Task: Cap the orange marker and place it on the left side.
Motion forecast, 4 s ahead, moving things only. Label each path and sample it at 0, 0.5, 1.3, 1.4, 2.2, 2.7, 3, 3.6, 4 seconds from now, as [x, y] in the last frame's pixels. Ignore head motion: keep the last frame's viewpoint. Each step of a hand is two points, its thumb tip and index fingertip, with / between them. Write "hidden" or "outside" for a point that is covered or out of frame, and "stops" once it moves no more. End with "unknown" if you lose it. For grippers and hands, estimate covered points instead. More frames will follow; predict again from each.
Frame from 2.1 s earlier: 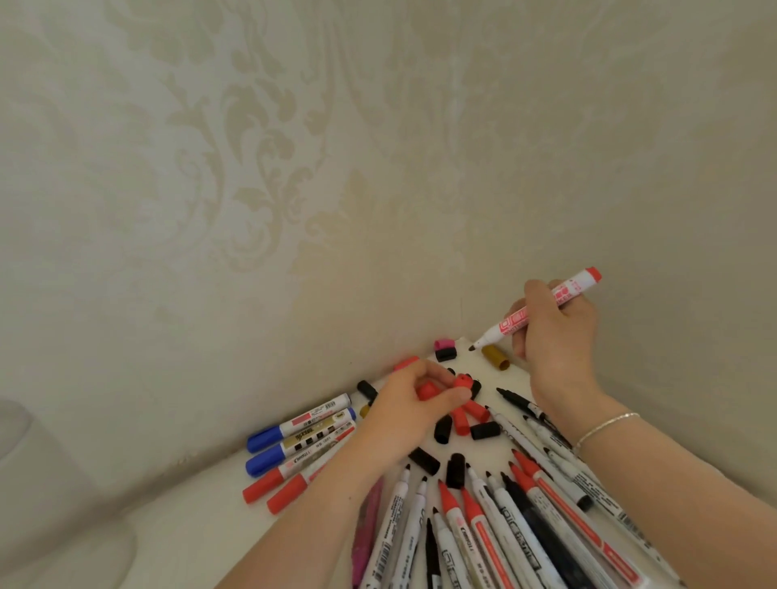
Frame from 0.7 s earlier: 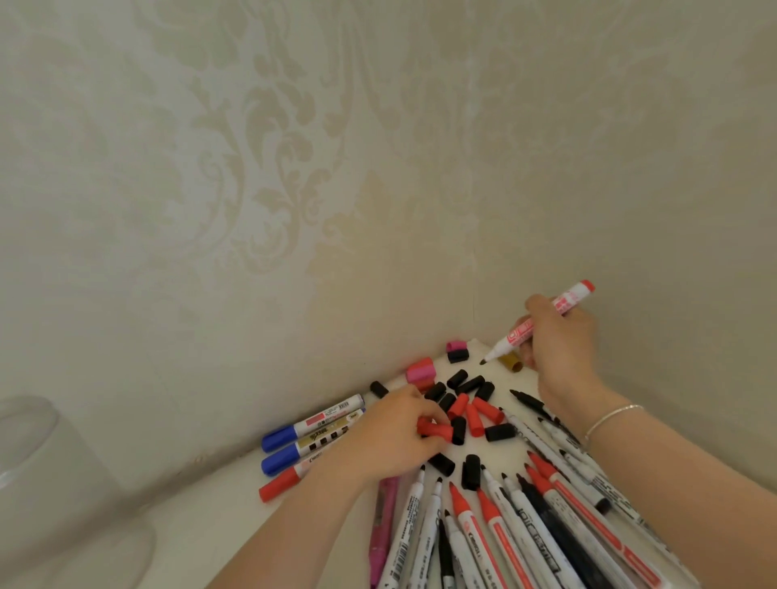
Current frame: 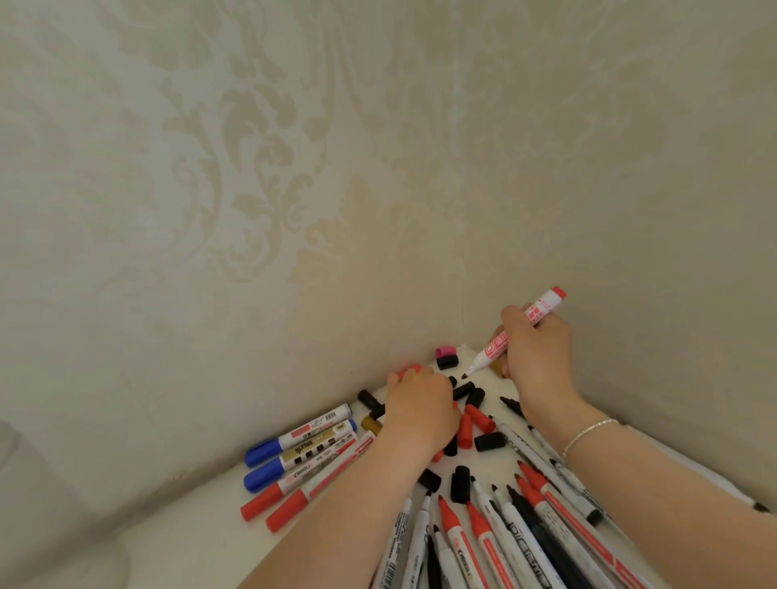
white marker with orange end: [515, 332] [527, 317] [503, 330] [502, 328] [531, 330] [523, 325] [533, 326] [502, 329] [497, 320]
red cap: [452, 398] [450, 383] [446, 348] [447, 346] hidden hidden hidden hidden hidden
red cap: [465, 431] [465, 431] [465, 431] [465, 431] hidden hidden hidden [438, 393] [436, 361]
red cap: [480, 419] [480, 419] [480, 419] [480, 419] [480, 419] [480, 419] [477, 400] [443, 356] [437, 337]
left hand: [453, 390]/[442, 390] [446, 363]/[457, 357] [453, 337]/[470, 350] [458, 330]/[467, 345] [474, 404]/[462, 403] [477, 408]/[495, 391] [474, 397]/[484, 387] [452, 362]/[459, 354] [445, 339]/[458, 331]
right hand: [507, 314]/[515, 330] [513, 291]/[515, 306] [485, 308]/[499, 325] [483, 308]/[500, 322] [518, 304]/[521, 318] [508, 298]/[510, 315] [526, 296]/[523, 319] [492, 298]/[490, 321] [481, 293]/[486, 316]

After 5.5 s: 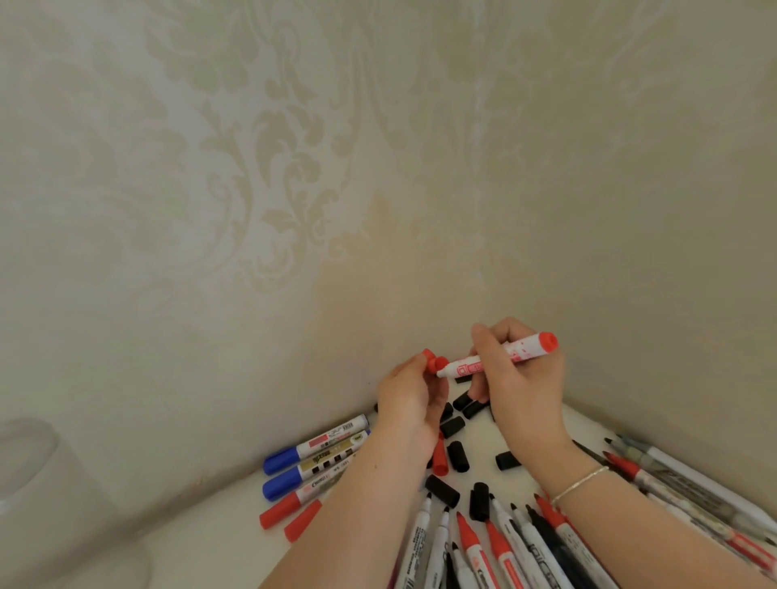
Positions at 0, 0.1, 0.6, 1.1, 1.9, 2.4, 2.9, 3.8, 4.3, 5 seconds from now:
white marker with orange end: [495, 357] [503, 355] [478, 362] [467, 408] [439, 385] [478, 408] [512, 415] [519, 433] [543, 404] [527, 397]
red cap: [429, 358] [427, 356] hidden hidden [386, 330] [415, 330] [407, 366] [434, 436] [452, 401] [472, 433]
red cap: [439, 364] [438, 362] [439, 366] hidden hidden [431, 352] [472, 364] [472, 425] hidden hidden
left hand: [432, 361]/[438, 358] [428, 358]/[434, 355] [443, 360]/[459, 367] [429, 375]/[442, 383] [382, 321]/[398, 325] [406, 320]/[426, 327] [408, 353]/[420, 358] [438, 419]/[440, 407] [455, 405]/[461, 394] [388, 429]/[389, 429]
right hand: [476, 326]/[484, 359] [485, 321]/[490, 357] [454, 340]/[462, 363] [427, 372]/[429, 396] [418, 398]/[397, 363] [437, 384]/[425, 378] [444, 339]/[469, 387] [480, 424]/[464, 416] [528, 393]/[507, 387] [533, 394]/[531, 386]

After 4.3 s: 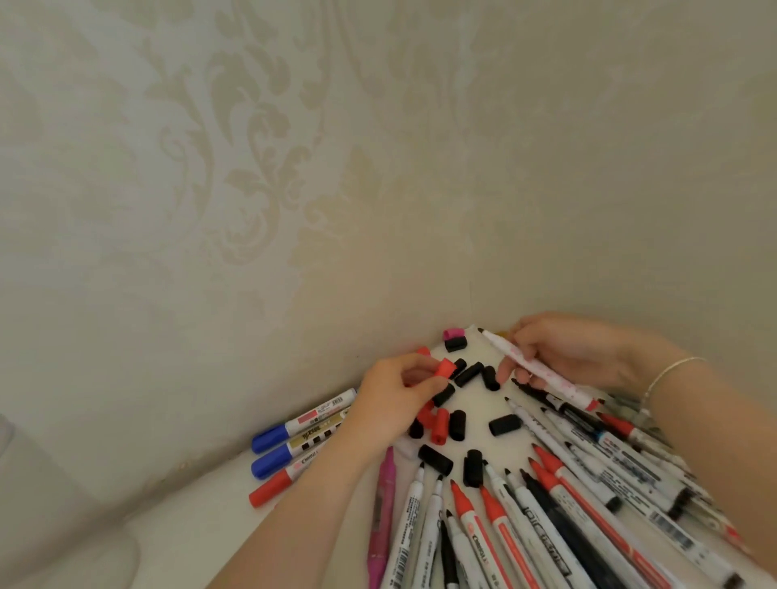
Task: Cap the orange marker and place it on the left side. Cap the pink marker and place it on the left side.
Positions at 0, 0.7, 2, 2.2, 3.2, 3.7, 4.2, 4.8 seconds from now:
white marker with orange end: [538, 369] [520, 363] hidden hidden [467, 364] stops
pink marker: [382, 516] [382, 516] [367, 495] [367, 423] [323, 328] [331, 298] stops
large pink cap: [415, 365] [415, 365] [415, 365] [415, 365] [406, 288] [387, 262] [388, 256] [364, 273]
red cap: [443, 370] [465, 403] stops
left hand: [446, 375]/[452, 363] [378, 403]/[379, 402] [386, 430]/[377, 439] [383, 369]/[382, 380] [363, 298]/[365, 302] [380, 298]/[371, 294] [375, 294]/[370, 294] [374, 295]/[371, 296]
right hand: [520, 359]/[499, 354] [526, 360]/[524, 351] [487, 371]/[467, 374] [506, 354]/[478, 347] [406, 288]/[394, 286] [399, 258]/[385, 252] [400, 248]/[389, 236] [384, 264]/[369, 249]

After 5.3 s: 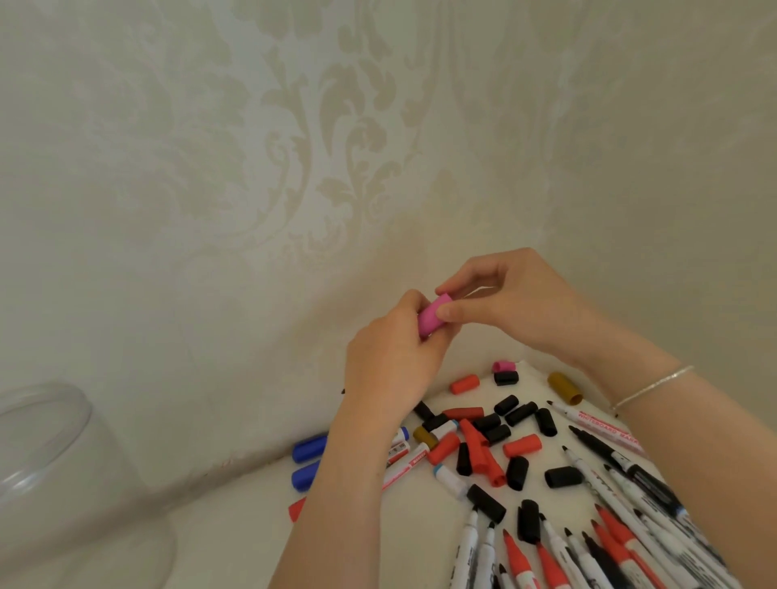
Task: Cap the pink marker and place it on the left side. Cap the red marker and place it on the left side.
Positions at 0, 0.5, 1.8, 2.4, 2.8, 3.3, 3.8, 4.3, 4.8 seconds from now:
pink marker: [422, 328] [442, 322] [387, 288] [388, 286] [444, 328] [382, 450] [359, 473] [334, 498] [334, 498]
large pink cap: [436, 313] [445, 263] [335, 288] [337, 289] [411, 337] [374, 396] [339, 453] [306, 506] [306, 506]
small pink cap: [504, 366] [498, 366] [445, 292] [444, 285] hidden hidden hidden hidden hidden
red and white marker: [551, 568] [551, 568] [551, 568] [551, 568] [551, 568] [551, 568] [551, 568] [551, 568] [565, 519]
red cap: [443, 448] [443, 448] [443, 448] [443, 448] [443, 448] [443, 448] [443, 448] [457, 443] [473, 436]
left hand: [460, 305]/[430, 323] [462, 288]/[471, 282] [369, 272]/[362, 270] [376, 270]/[376, 269] [430, 354]/[431, 333] [367, 460]/[362, 456] [404, 450]/[405, 450] [454, 444]/[441, 448] [475, 444]/[472, 435]
right hand: [434, 310]/[433, 297] [507, 367]/[508, 367] [448, 298]/[437, 283] [437, 289]/[434, 277] [484, 311]/[473, 300] [482, 408]/[457, 397] [516, 521]/[526, 524] outside/[507, 544] [545, 469]/[548, 456]

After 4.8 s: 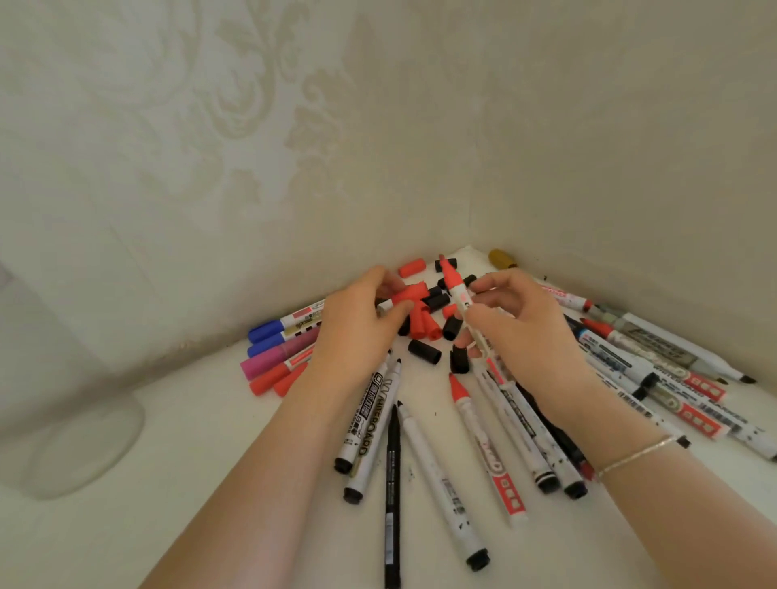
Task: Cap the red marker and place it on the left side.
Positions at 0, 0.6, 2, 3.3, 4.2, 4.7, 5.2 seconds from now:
red and white marker: [477, 334] [495, 328] [459, 340] [445, 337] [471, 337] [329, 316] [292, 389]
red and white marker: [488, 449] [488, 449] [488, 449] [489, 294] [517, 280] [504, 289] [491, 297]
red cap: [409, 294] [428, 307] [421, 327] [406, 310] [420, 288] [357, 292] hidden
left hand: [412, 301]/[407, 292] [430, 312]/[442, 294] [427, 302]/[430, 321] [421, 296]/[407, 299] [439, 294]/[442, 269] [370, 303]/[352, 295] [419, 298]/[427, 274]
right hand: [464, 303]/[468, 292] [483, 332]/[463, 315] [446, 333]/[445, 350] [427, 328]/[458, 316] [442, 300]/[488, 316] [486, 308]/[484, 310] [484, 311]/[482, 320]

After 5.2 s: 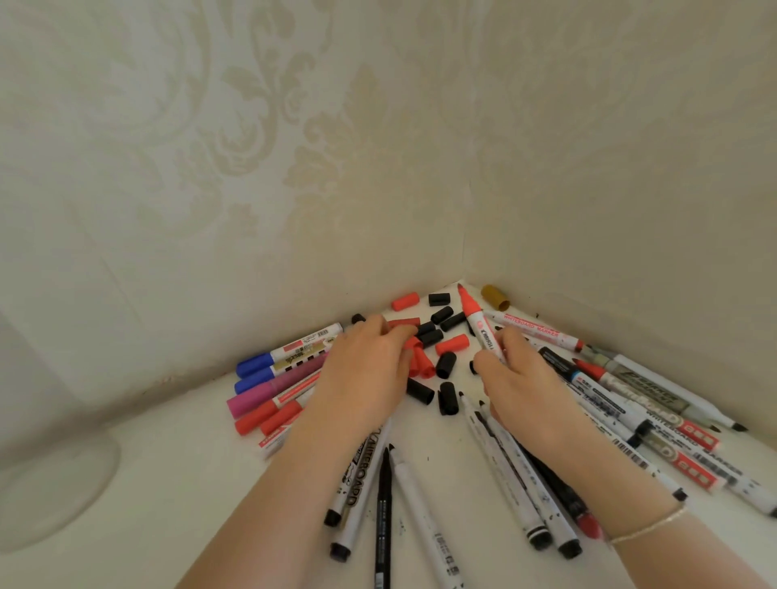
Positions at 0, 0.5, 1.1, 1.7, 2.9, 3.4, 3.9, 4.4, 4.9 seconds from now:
red and white marker: [484, 336] [471, 343] [456, 359] [463, 340] [499, 336] [496, 342] [501, 344] [497, 330] [319, 419]
red cap: [424, 363] [424, 363] [424, 363] [424, 363] [436, 301] [437, 304] [456, 312] [457, 296] [366, 366]
left hand: [412, 335]/[420, 311] [412, 330]/[405, 318] [413, 313]/[415, 305] [403, 296]/[401, 289] [428, 298]/[440, 303] [456, 299]/[447, 299] [459, 306]/[470, 300] [468, 302]/[465, 278] [371, 376]/[376, 351]
right hand: [477, 352]/[475, 361] [463, 351]/[465, 367] [441, 356]/[437, 366] [452, 335]/[438, 349] [483, 333]/[476, 351] [479, 336]/[471, 353] [482, 342]/[463, 311] [481, 325]/[471, 303] [521, 319]/[526, 281]

